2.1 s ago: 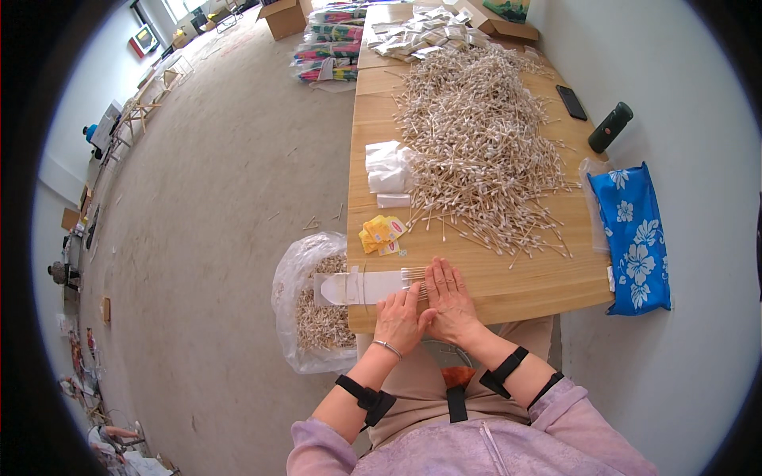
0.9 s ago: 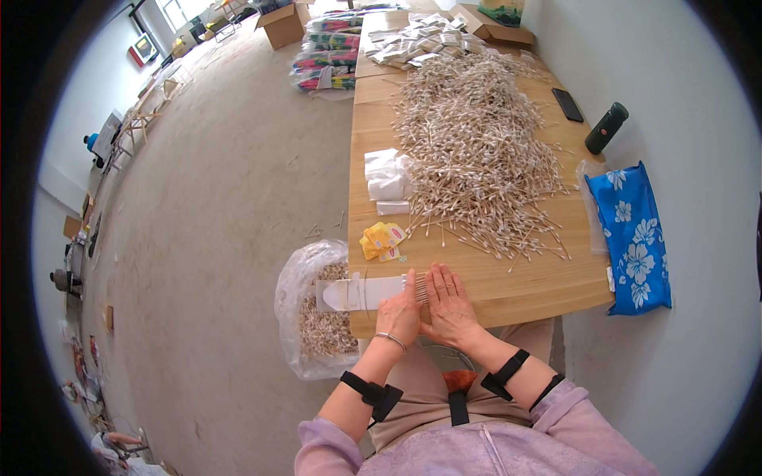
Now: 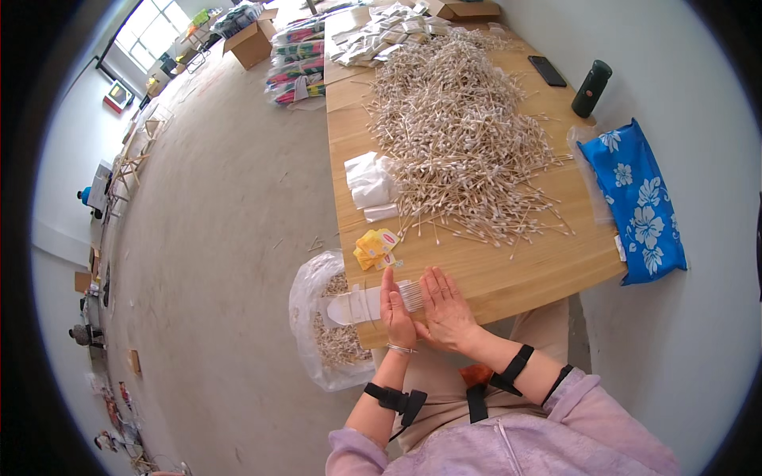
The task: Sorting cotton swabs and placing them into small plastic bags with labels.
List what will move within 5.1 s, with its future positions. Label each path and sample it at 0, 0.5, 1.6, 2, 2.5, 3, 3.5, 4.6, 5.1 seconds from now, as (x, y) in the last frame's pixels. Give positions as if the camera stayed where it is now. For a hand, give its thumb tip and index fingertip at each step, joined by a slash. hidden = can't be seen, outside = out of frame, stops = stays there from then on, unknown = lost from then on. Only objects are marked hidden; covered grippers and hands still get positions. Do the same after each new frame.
row of aligned cotton swabs: (410, 295) (394, 299) (380, 303) (381, 303) (373, 305) (366, 306) (357, 310) (364, 307) (365, 308)
small clear plastic bag: (342, 309) (342, 309) (342, 309) (342, 309) (357, 309) (358, 307) (356, 311) (362, 308) (362, 308)
left hand: (390, 290)/(386, 271) (369, 290)/(371, 272) (361, 298)/(363, 279) (373, 302)/(361, 278) (356, 325)/(347, 289) (360, 325)/(351, 291) (341, 305)/(338, 298) (349, 295)/(355, 298) (346, 295)/(354, 299)
right hand: (415, 324)/(425, 277) (395, 323)/(404, 281) (384, 327)/(389, 287) (385, 329)/(390, 287) unknown

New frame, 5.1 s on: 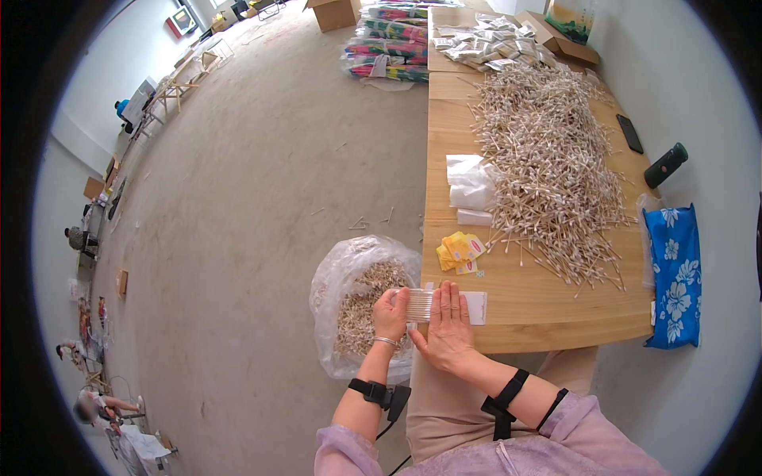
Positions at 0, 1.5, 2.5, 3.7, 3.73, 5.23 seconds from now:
yellow paper label: hidden (479, 253) (420, 304) stops

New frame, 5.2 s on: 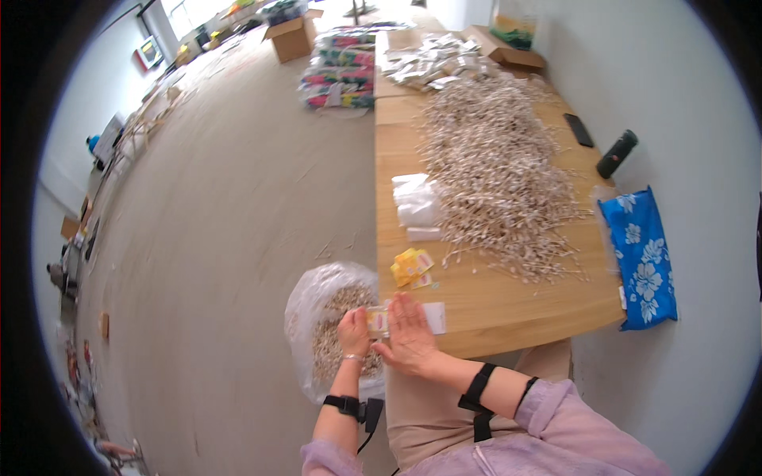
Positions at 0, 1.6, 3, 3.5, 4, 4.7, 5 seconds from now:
small loose bunch of cotton swabs: hidden (476, 276) (482, 285) (482, 285) (483, 288) (489, 267) (504, 269)
left hand: (363, 305)/(368, 312) (468, 320)/(461, 296) (475, 321)/(466, 296) (476, 321)/(467, 297) (474, 321)/(464, 298) (468, 317)/(461, 298) (467, 318)/(460, 298)
right hand: (378, 345)/(399, 301) (469, 278)/(468, 259) (459, 232)/(455, 215) (451, 256)/(447, 245) (494, 319)/(496, 297) (478, 292)/(477, 276) (495, 280)/(499, 266)

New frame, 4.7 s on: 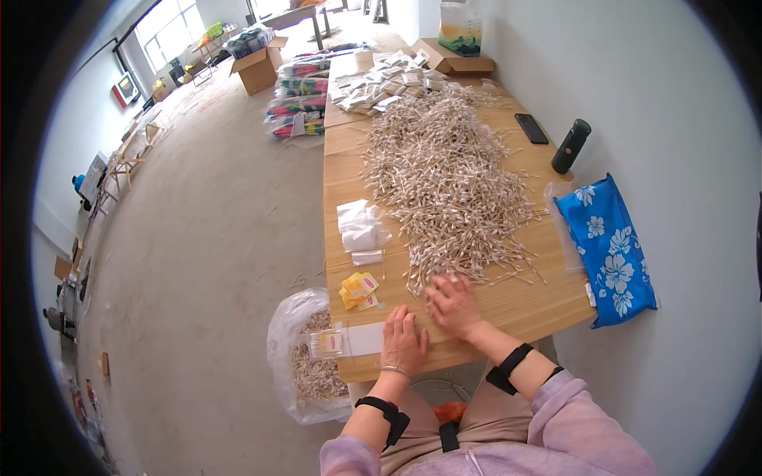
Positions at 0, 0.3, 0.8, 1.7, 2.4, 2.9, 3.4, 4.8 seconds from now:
small loose bunch of cotton swabs: (433, 283) (449, 283) (424, 307) (423, 322) (420, 317) (425, 314) (423, 312) (425, 318)
right hand: (429, 308)/(426, 293) (445, 294)/(448, 280) (440, 309)/(438, 304) (430, 286)/(426, 281) (425, 302)/(421, 297) (406, 277)/(406, 273) (433, 310)/(426, 295) (450, 309)/(448, 306)

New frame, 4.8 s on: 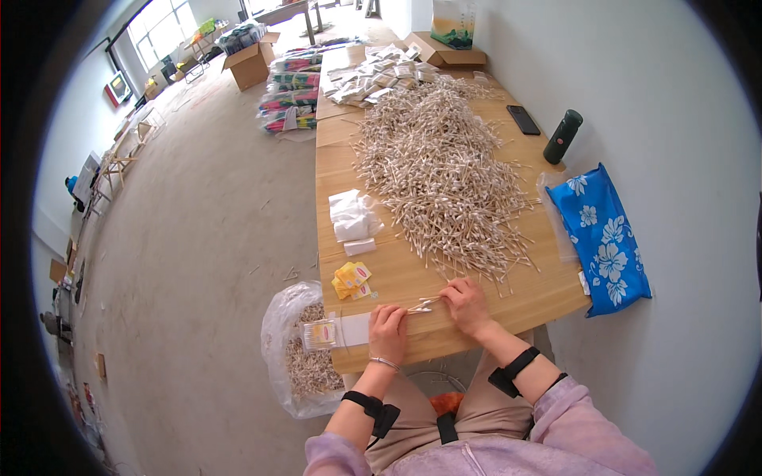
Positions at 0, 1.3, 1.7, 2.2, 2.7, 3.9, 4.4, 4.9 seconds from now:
single cotton swab: hidden hidden hidden (411, 299) (409, 298) (410, 297) (314, 324) hidden
left hand: (405, 316)/(405, 312) (414, 326)/(394, 297) (414, 326)/(392, 295) (399, 319)/(389, 299) (395, 312)/(391, 300) (401, 296)/(402, 291) (315, 329)/(320, 340) (275, 373)/(274, 374)
right hand: (444, 299)/(442, 295) (420, 303)/(419, 300) (425, 299)/(425, 295) (429, 299)/(430, 295) (429, 300)/(430, 295) (412, 310)/(413, 307) (433, 279)/(431, 277) (416, 296)/(413, 293)

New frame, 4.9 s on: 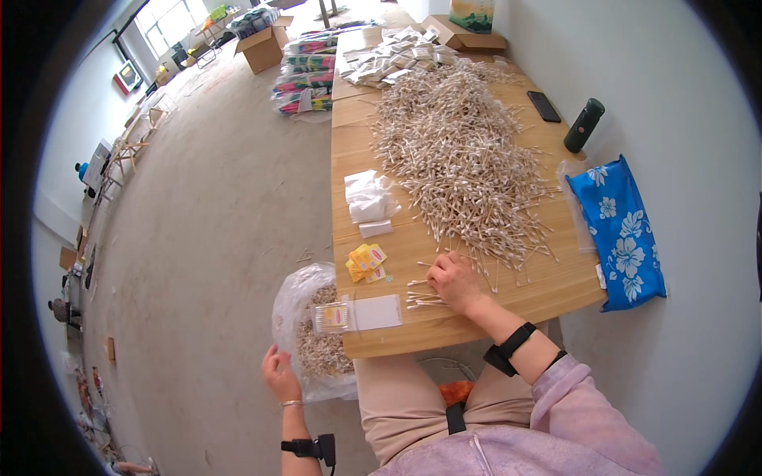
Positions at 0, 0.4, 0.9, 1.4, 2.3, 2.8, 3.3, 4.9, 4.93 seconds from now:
single cotton swab: (421, 282) (435, 265) (433, 284) (431, 309) hidden hidden hidden hidden hidden
left hand: (287, 354)/(285, 355) (411, 296)/(407, 284) (431, 291)/(428, 281) (420, 315)/(419, 312) (421, 317)/(421, 301) (427, 312)/(427, 306) (425, 321)/(421, 316) (426, 317)/(423, 293) (426, 316)/(422, 291)
right hand: (433, 280)/(431, 277) (444, 269)/(445, 269) (438, 273)/(438, 275) (434, 307)/(435, 311) (456, 284)/(457, 287) (440, 280)/(444, 279) (442, 286)/(443, 285) (451, 285)/(446, 282) (449, 285)/(444, 282)

